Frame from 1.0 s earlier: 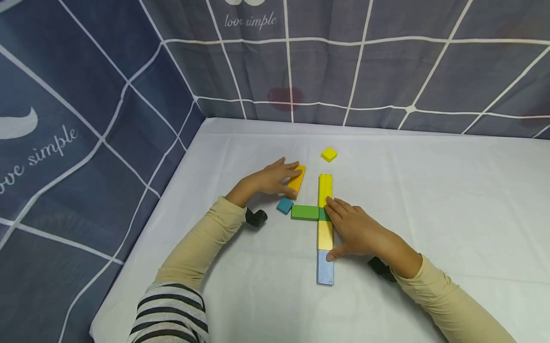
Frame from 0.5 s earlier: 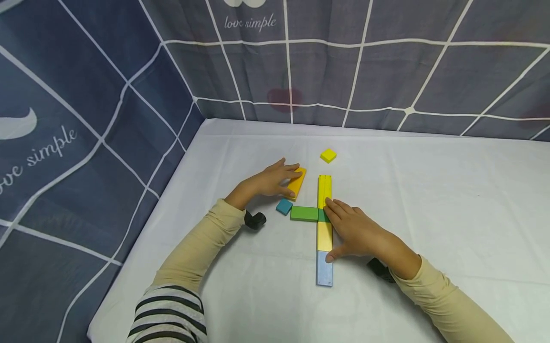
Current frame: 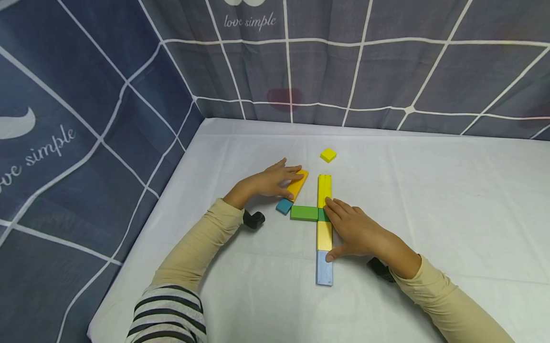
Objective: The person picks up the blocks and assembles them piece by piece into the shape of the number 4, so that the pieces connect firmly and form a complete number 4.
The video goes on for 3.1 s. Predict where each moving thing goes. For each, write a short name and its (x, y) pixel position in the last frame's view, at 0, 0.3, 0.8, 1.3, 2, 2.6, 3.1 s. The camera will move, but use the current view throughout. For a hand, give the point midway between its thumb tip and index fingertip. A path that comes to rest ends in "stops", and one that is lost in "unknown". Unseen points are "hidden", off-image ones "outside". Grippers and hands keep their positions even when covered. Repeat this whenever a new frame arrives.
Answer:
small yellow square block: (328, 154) (328, 154) (328, 154) (328, 154) (319, 158) (310, 166) (308, 169)

